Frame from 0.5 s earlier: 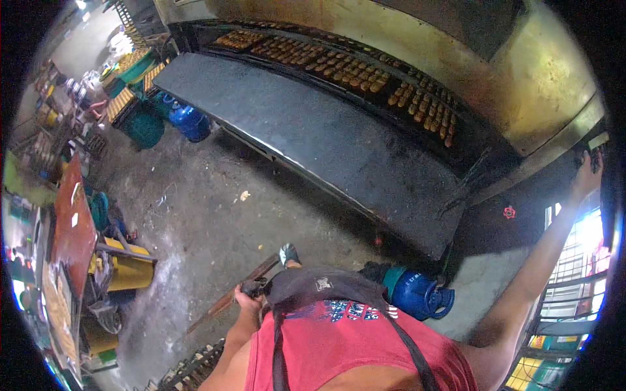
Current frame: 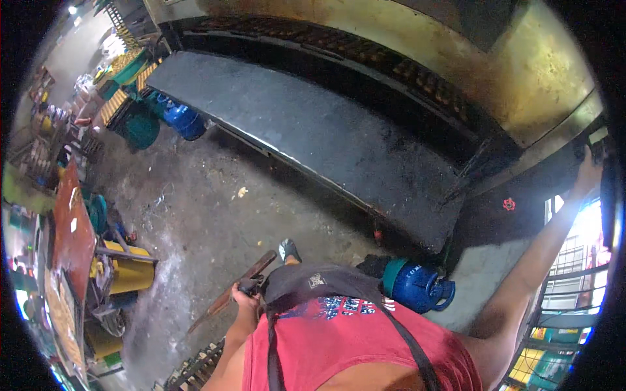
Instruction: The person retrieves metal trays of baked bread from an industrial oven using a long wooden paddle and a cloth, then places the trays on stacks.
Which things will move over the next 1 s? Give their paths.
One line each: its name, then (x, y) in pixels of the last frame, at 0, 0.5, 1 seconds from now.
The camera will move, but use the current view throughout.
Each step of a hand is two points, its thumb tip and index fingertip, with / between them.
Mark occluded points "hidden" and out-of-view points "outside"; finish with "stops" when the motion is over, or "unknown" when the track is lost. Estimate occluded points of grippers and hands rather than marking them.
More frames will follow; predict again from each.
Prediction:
long wooden paddle: (233, 291) (208, 285) (117, 239)
dark cloth: (249, 286) (224, 278) (136, 245)
left hand: (234, 282)/(243, 277) (210, 273)/(219, 270) (130, 237)/(132, 241)
right hand: (589, 145)/(598, 144) (324, 181)/(321, 166) (271, 141)/(269, 140)

